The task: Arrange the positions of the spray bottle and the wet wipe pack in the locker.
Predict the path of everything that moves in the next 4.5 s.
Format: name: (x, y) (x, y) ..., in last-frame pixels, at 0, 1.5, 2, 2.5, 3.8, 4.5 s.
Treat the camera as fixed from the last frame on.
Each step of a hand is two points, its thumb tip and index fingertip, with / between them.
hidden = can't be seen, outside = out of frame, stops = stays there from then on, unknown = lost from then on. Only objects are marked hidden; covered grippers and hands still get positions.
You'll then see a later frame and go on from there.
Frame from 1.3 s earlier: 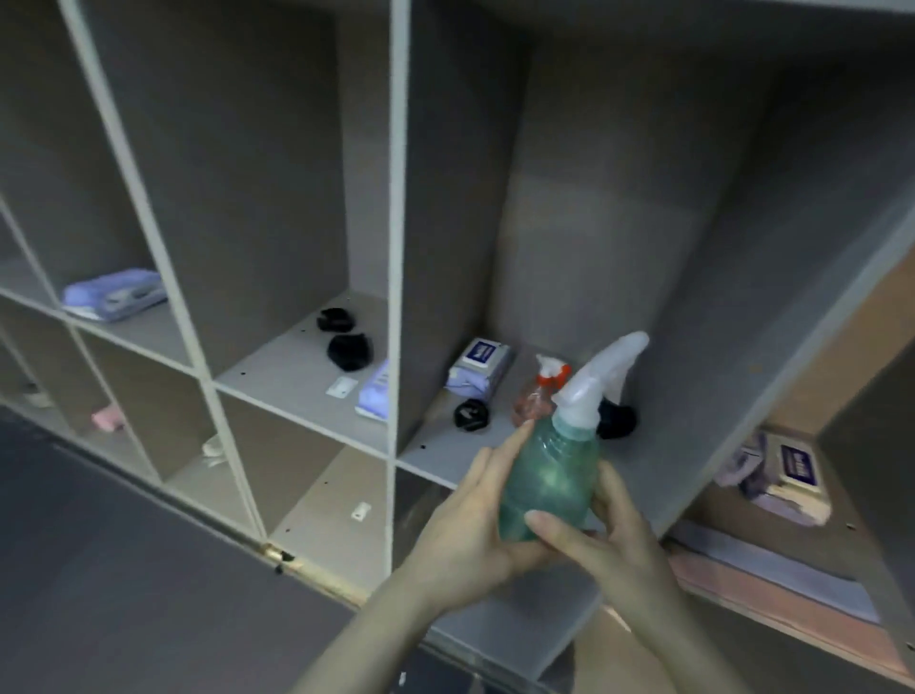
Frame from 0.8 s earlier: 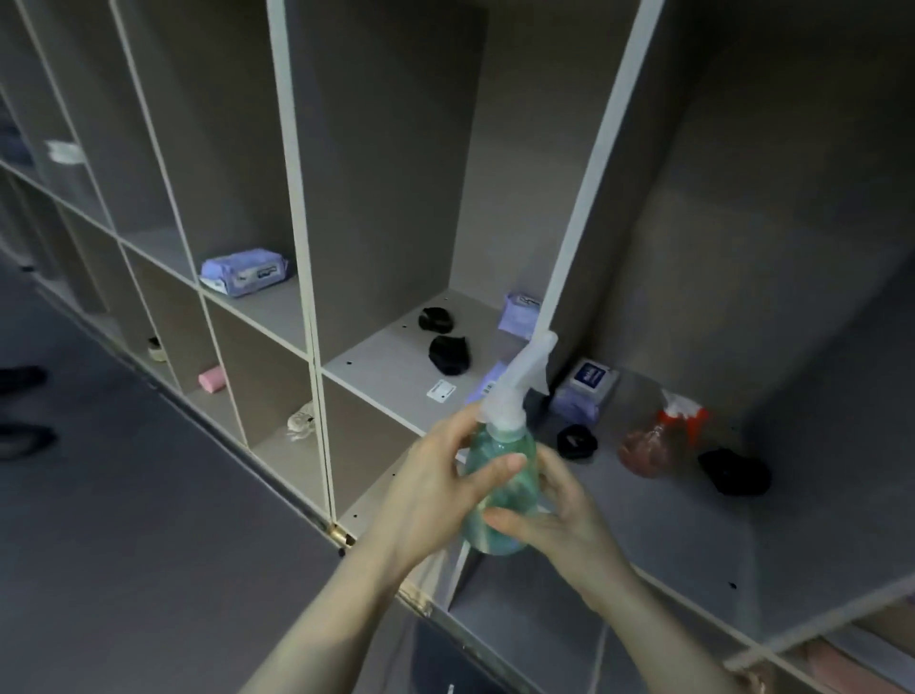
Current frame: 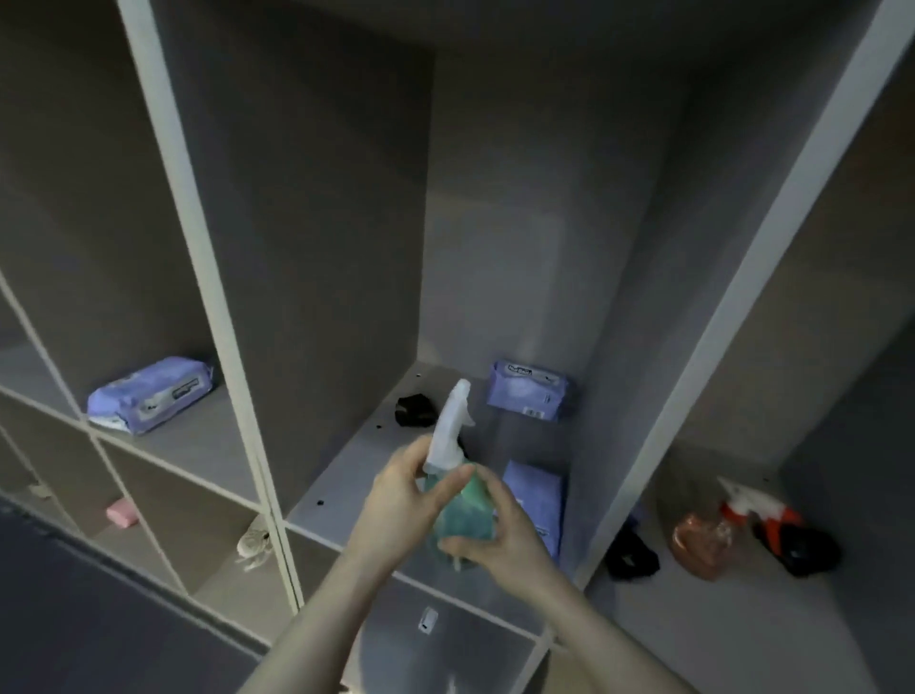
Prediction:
green spray bottle with white trigger: (459, 494) (552, 452) (544, 463) stops
pink spray bottle with red and white trigger: (711, 537) (711, 537) (711, 537) (711, 537) (719, 537) (750, 629)
purple wet wipe pack: (535, 504) (535, 504) (535, 504) (492, 541) (372, 466) (372, 466)
left hand: (468, 471)/(460, 458) (567, 437)/(552, 433) (557, 468)/(544, 442) (510, 556)/(489, 478) (732, 574)/(704, 502) (764, 625)/(725, 541)
right hand: (439, 548)/(452, 469) (504, 551)/(483, 558) (474, 578)/(518, 513) (458, 576)/(474, 549) (758, 525)/(787, 486) (794, 583)/(801, 581)

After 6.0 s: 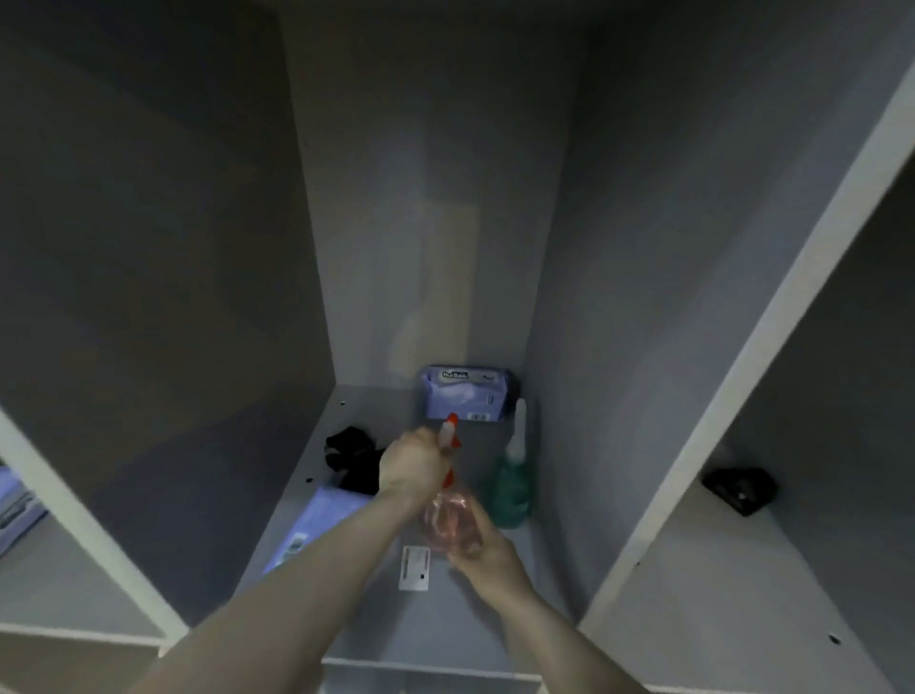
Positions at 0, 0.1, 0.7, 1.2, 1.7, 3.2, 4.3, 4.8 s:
pink spray bottle with red and white trigger: (450, 504) (450, 492) (461, 475) stops
pink spray bottle with grey trigger: hidden hidden hidden hidden hidden (78, 478) outside outside
left hand: (451, 428)/(435, 450) (452, 416)/(442, 441) (468, 424)/(459, 420) (448, 476)/(430, 437) (351, 595)/(344, 541) outside outside outside
right hand: (447, 544)/(446, 496) (462, 571)/(470, 498) (465, 557)/(483, 501) (483, 532)/(505, 476) (388, 669)/(402, 576) (61, 467)/(130, 412) outside outside

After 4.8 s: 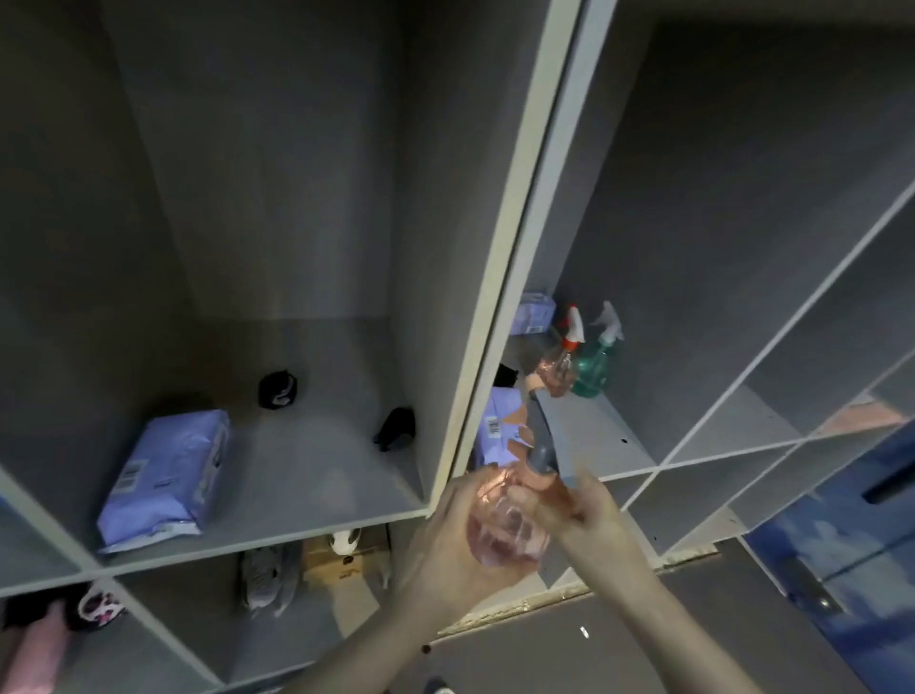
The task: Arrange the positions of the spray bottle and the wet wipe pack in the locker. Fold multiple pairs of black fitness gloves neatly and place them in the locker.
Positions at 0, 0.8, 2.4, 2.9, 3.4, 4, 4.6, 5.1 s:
pink spray bottle with grey trigger: (512, 508) (618, 421) (531, 389) (526, 379) (520, 370) stops
black and grey fitness glove: (505, 376) (505, 376) (468, 354) (474, 342) (493, 338) (526, 392) (573, 419) (634, 414)
black and grey fitness glove: (457, 364) (457, 364) (445, 350) (452, 338) (469, 332) (509, 378) (507, 409) (559, 419)
left hand: (543, 576)/(506, 473) (616, 432)/(577, 382) (476, 361)/(471, 365) (482, 345)/(469, 349) (492, 338)/(482, 340) (519, 400)/(515, 361) (513, 435)/(521, 415) (554, 441)/(549, 415)
right hand: (513, 490)/(514, 472) (630, 415)/(633, 401) (532, 380)/(534, 367) unknown

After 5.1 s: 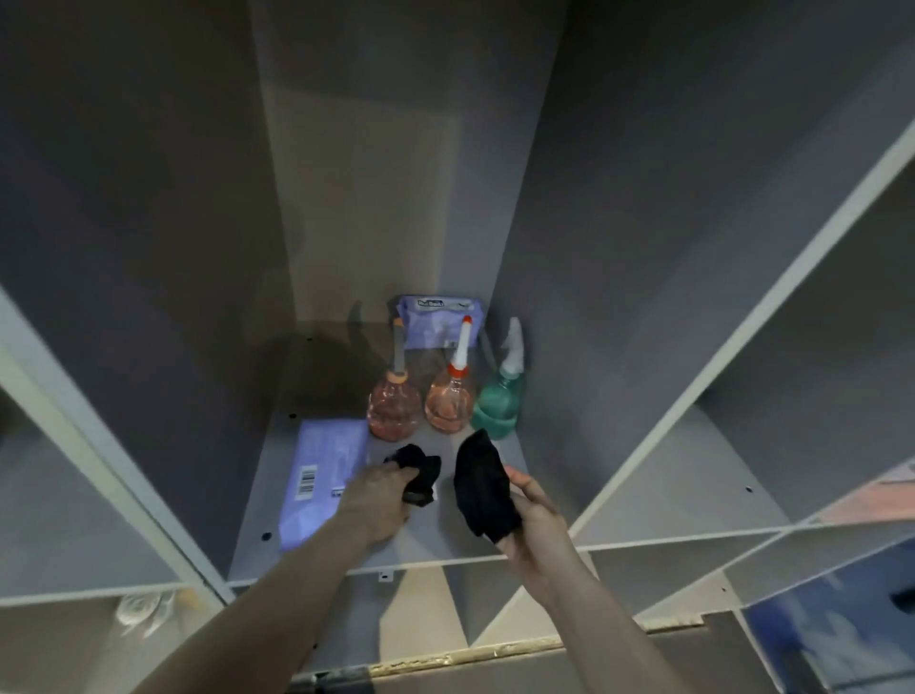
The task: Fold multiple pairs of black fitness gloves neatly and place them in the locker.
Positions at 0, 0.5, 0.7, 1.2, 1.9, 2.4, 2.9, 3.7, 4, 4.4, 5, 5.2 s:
black and grey fitness glove: (485, 486) (480, 500) (459, 511) (397, 572) (564, 497) (667, 484) (602, 483) (581, 392) (555, 418) (531, 450) (552, 409) (557, 422)
left hand: (404, 501)/(413, 462) (455, 482)/(442, 483) (425, 492)/(427, 486) (362, 533)/(376, 505) (571, 502)/(575, 501) (662, 508)/(646, 519) (587, 456)/(589, 428) (589, 426)/(573, 384) (579, 463)/(545, 386) (495, 454)/(526, 442) (568, 454)/(544, 408) (532, 466)/(547, 440)
right hand: (495, 495)/(494, 474) (514, 501)/(465, 475) (494, 516)/(484, 488) (472, 609)/(503, 556) (564, 553)/(546, 529) (703, 497)/(646, 474) (618, 452)/(571, 446) (669, 453)/(569, 407) (618, 530)/(525, 449) (553, 470)/(528, 471) (583, 405)/(538, 395) (619, 399)/(545, 407)

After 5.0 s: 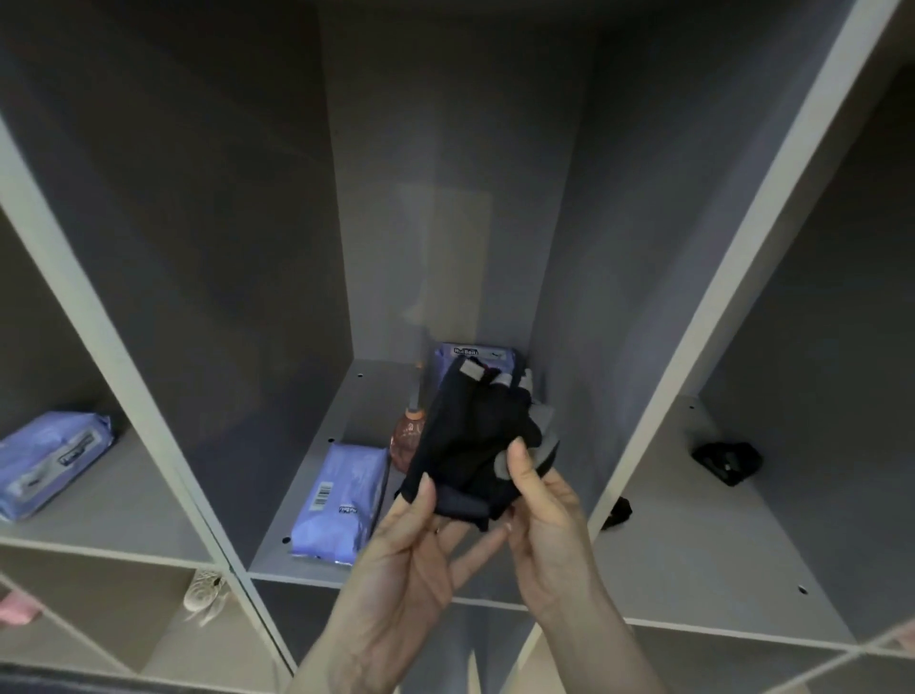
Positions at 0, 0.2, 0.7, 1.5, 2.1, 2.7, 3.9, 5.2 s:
black and grey fitness glove: (476, 444) (479, 455) (466, 505) (477, 500) (474, 486) (458, 481) (452, 512) (405, 512)
left hand: (453, 476)/(474, 443) (446, 489)/(478, 473) (460, 449)/(452, 445) (457, 439)/(456, 442) (457, 437)/(478, 432) (446, 461)/(461, 435) (437, 482)/(457, 472) (391, 488)/(396, 479)
right hand: (509, 445)/(482, 433) (513, 438)/(481, 444) (510, 448)/(477, 473) (491, 502)/(492, 456) (498, 472)/(509, 438) (499, 474)/(519, 435) (464, 470)/(458, 452) (428, 436)/(432, 422)

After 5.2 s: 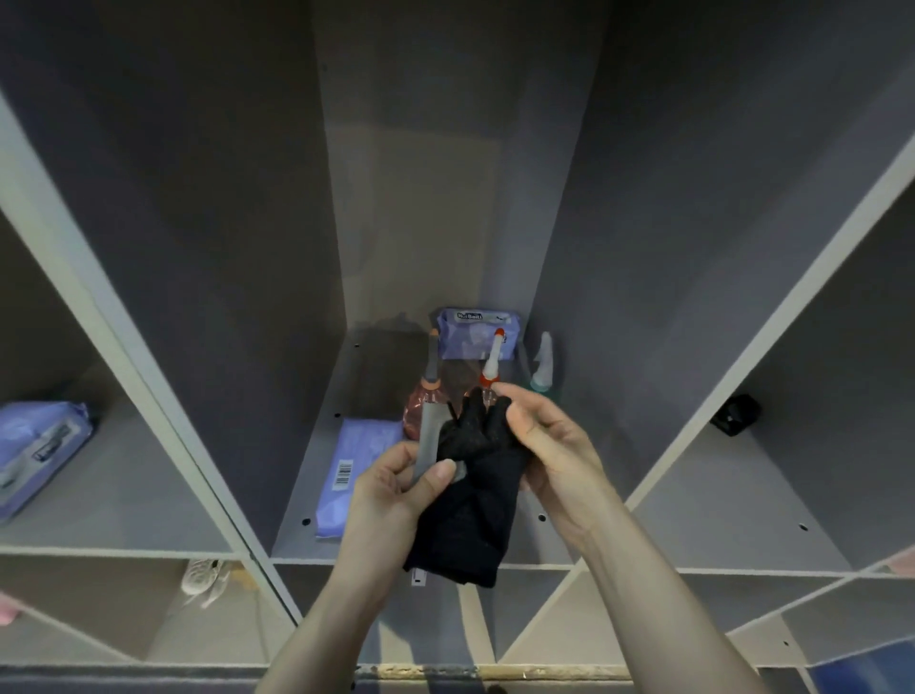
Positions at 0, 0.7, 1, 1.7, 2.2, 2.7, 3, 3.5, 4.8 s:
black and grey fitness glove: (469, 491) (383, 474) (390, 467) (455, 478) (451, 505) (460, 490) (458, 488) (460, 493) (376, 365)
black and grey fitness glove: hidden (446, 473) (476, 457) (487, 410) (495, 438) (499, 436) (497, 433) (495, 439) (486, 411)
left hand: (448, 466)/(451, 456) (371, 452)/(350, 397) (371, 450)/(390, 431) (501, 430)/(473, 425) (444, 424)/(455, 450) (470, 414)/(447, 461) (469, 409)/(444, 456) (447, 417)/(461, 440) (403, 366)/(420, 374)
right hand: (492, 409)/(486, 394) (447, 509)/(436, 467) (486, 463)/(484, 461) (479, 446)/(485, 437) (531, 401)/(477, 393) (536, 390)/(496, 416) (534, 399)/(495, 405) (512, 444)/(495, 418) (563, 400)/(541, 393)

